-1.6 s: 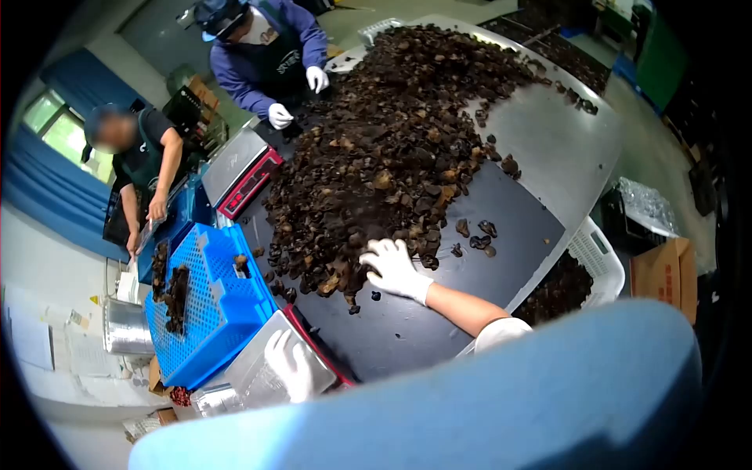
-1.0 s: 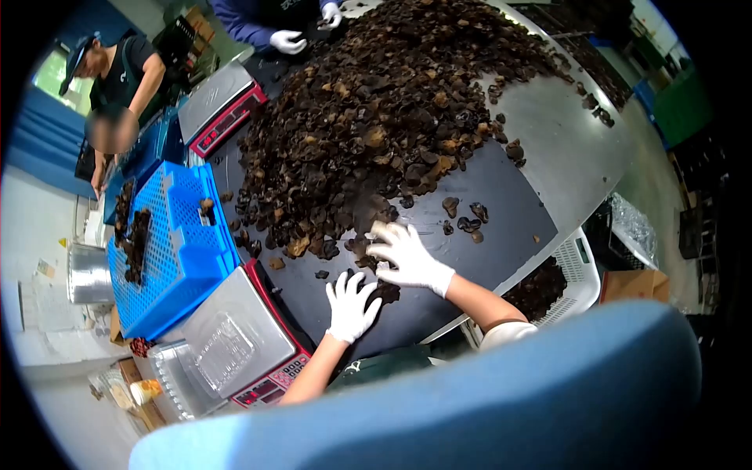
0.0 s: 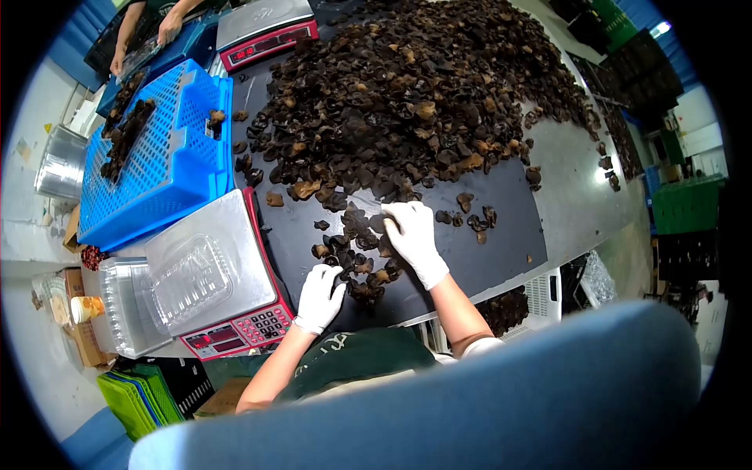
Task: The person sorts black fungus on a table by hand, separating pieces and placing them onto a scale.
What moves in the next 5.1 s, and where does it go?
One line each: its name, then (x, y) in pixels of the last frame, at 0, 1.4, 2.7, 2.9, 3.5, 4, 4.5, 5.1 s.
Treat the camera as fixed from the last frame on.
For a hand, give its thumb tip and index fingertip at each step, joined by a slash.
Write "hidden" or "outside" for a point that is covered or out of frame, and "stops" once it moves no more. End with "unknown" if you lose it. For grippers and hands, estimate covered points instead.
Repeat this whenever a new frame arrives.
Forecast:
handful of black fungus: (361, 256) (361, 256) (367, 272) (367, 273) (374, 261) (374, 261) (388, 252) (376, 250)
large black fungus piece: hidden (408, 233) (433, 265) (489, 285) hidden hidden hidden hidden
left hand: (341, 287)/(339, 270) (329, 280)/(324, 261) (337, 250)/(342, 231) (320, 255)/(327, 236) (341, 293)/(327, 249) (340, 263)/(353, 233) (360, 238)/(380, 227) (354, 327)/(365, 313)
right hand: (388, 221)/(387, 211) (439, 225)/(426, 222) (444, 252)/(418, 250) (474, 276)/(452, 279) (545, 296)/(513, 311) (464, 214)/(478, 207) (431, 213)/(442, 200) (405, 305)/(417, 257)

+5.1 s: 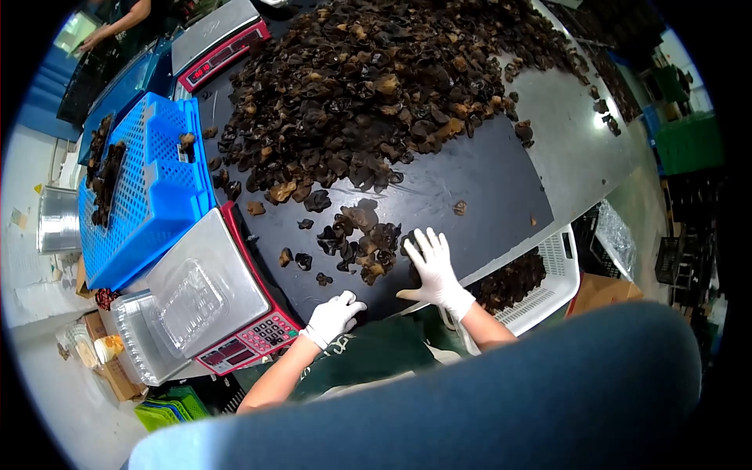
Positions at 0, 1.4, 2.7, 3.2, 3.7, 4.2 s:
handful of black fungus: (363, 241) (364, 211) (191, 309) (201, 299) stops
small bunch of black fungus: hidden hidden hidden (340, 237) (349, 232) (366, 239)
left hand: (354, 322)/(363, 306) (292, 246)/(289, 242) (215, 321)/(169, 296) (206, 317)/(158, 303) (335, 280)/(325, 250) (304, 205)/(300, 189)
right hand: (403, 292)/(406, 241) (375, 177)/(356, 177) (197, 311)/(180, 299) (350, 209)/(347, 185) (348, 256)/(341, 205) (360, 245)/(359, 234)

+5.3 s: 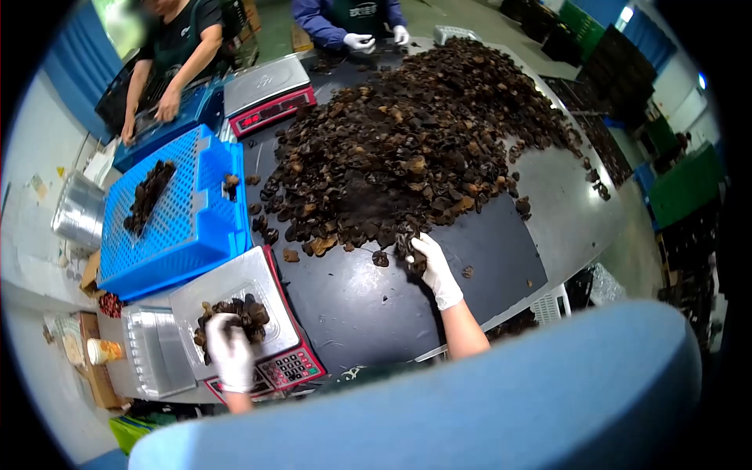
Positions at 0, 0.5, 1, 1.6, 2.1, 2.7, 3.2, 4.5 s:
clear plastic tray: (231, 322) (231, 322) (231, 329) (246, 322) (249, 319) (210, 265) (163, 201) (163, 201)
handful of black fungus: (235, 321) (245, 321) (234, 328) (246, 322) (248, 320) (210, 264) (162, 201) (162, 201)
small bunch of black fungus: (411, 253) (265, 311) (225, 323) hidden hidden hidden hidden hidden
brown fungus piece: hidden hidden hidden hidden hidden hidden (249, 241) (344, 255)
left hand: (233, 327)/(231, 317) (219, 330)/(212, 312) (195, 330)/(192, 315) (209, 328)/(197, 310) (164, 360)/(160, 348) (180, 305)/(177, 295) (152, 249)/(148, 243) (132, 356)/(135, 356)
right hand: (412, 239)/(407, 236) (263, 308)/(258, 300) (233, 337)/(213, 302) (273, 313)/(257, 286) (317, 284)/(310, 269) (247, 239)/(237, 233) (236, 230)/(229, 228) (344, 243)/(331, 244)

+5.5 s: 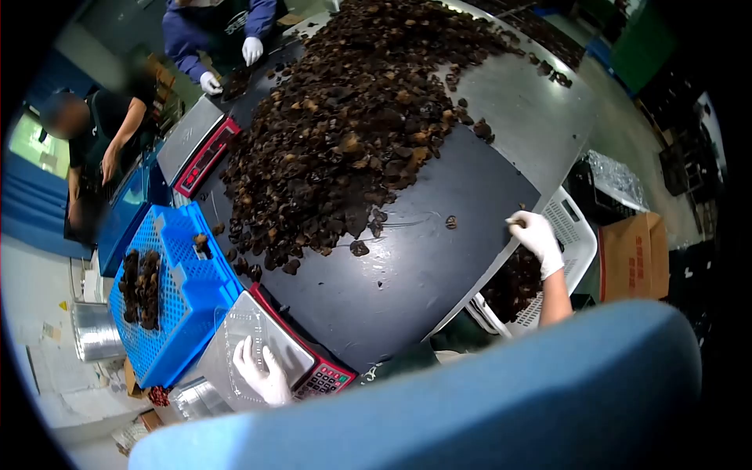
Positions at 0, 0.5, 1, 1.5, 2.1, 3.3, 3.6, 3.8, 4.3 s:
handful of black fungus: hidden hidden (338, 215) (357, 267) (360, 302) (372, 299) (372, 299) (381, 295) (364, 283)
left hand: (266, 348)/(250, 337) (249, 219)/(241, 220) (318, 227)/(301, 215) (351, 266)/(330, 246) (358, 324)/(339, 308) (329, 261)/(324, 256) (348, 268)/(346, 263) (351, 279)/(348, 273) (331, 291)/(318, 276)
right hand: (512, 229)/(511, 223) (403, 212)/(401, 200) (349, 219)/(353, 187) (355, 264)/(351, 237) (384, 282)/(373, 256) (406, 249)/(399, 247) (404, 256)/(396, 250) (402, 264)/(397, 246) (522, 217)/(521, 242)

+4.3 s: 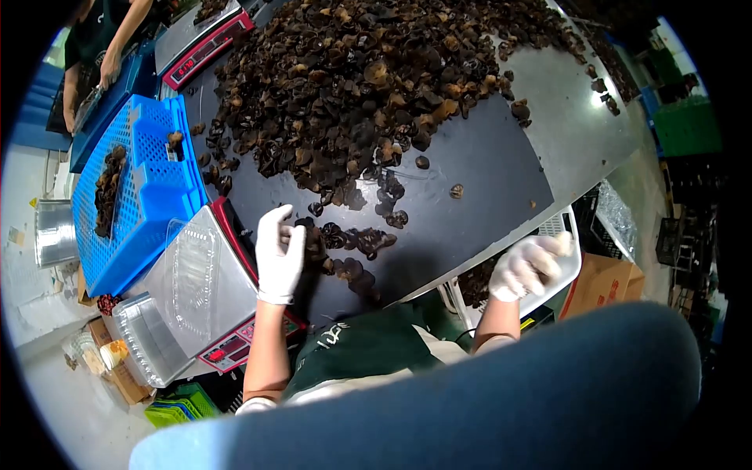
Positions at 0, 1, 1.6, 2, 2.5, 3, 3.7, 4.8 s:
handful of black fungus: (349, 247) (349, 247) (349, 247) (368, 229) (354, 235) (351, 245) (344, 239) (334, 246)
left hand: (303, 231)/(293, 210) (301, 245)/(291, 224) (320, 254)/(309, 221) (339, 255)/(333, 229) (327, 217)/(328, 194) (321, 230)/(317, 217) (305, 238)/(301, 222) (340, 280)/(325, 257)
right hand: (550, 227)/(541, 255) (490, 243)/(464, 248) (369, 278)/(356, 267) (403, 199)/(403, 178) (358, 267)/(355, 253) (340, 227)/(336, 213) (350, 221)/(352, 216) (338, 255)/(319, 225)

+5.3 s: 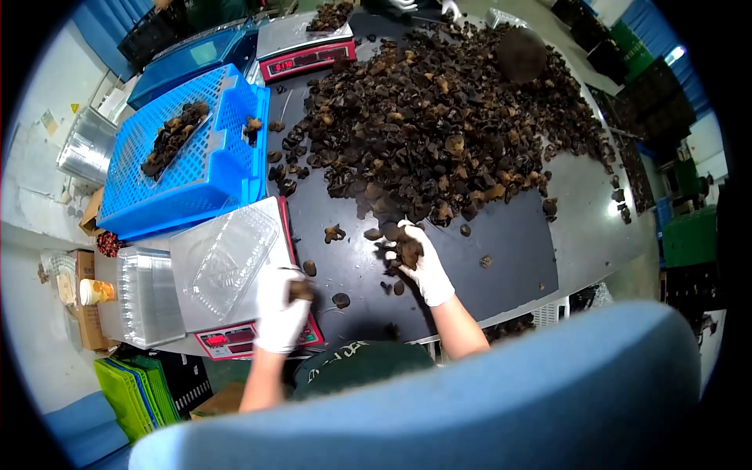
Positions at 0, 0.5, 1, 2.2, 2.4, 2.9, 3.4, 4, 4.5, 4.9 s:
handful of black fungus: (401, 248) (291, 241) (249, 265) (220, 266) (220, 266) (220, 266) (220, 266) (220, 266) (220, 266) (229, 262)
few small fungus pieces: hidden hidden hidden (418, 243) (425, 277) (407, 253) (492, 257) (465, 233) (319, 246) (240, 253)
left hand: (299, 290)/(297, 281) (242, 278)/(237, 257) (241, 288)/(223, 244) (350, 310)/(354, 290) (350, 302)/(354, 294) (386, 300)/(390, 294) (396, 335)/(397, 325) (393, 329)/(392, 324) (275, 278)/(269, 266) (220, 263)/(208, 240)
right hand: (404, 232)/(393, 230) (282, 223)/(273, 225) (251, 269)/(231, 231) (416, 245)/(416, 240) (412, 281)/(416, 276) (405, 261)/(406, 252) (484, 255)/(489, 250) (465, 230)/(469, 223) (312, 252)/(310, 239) (244, 258)/(235, 242)

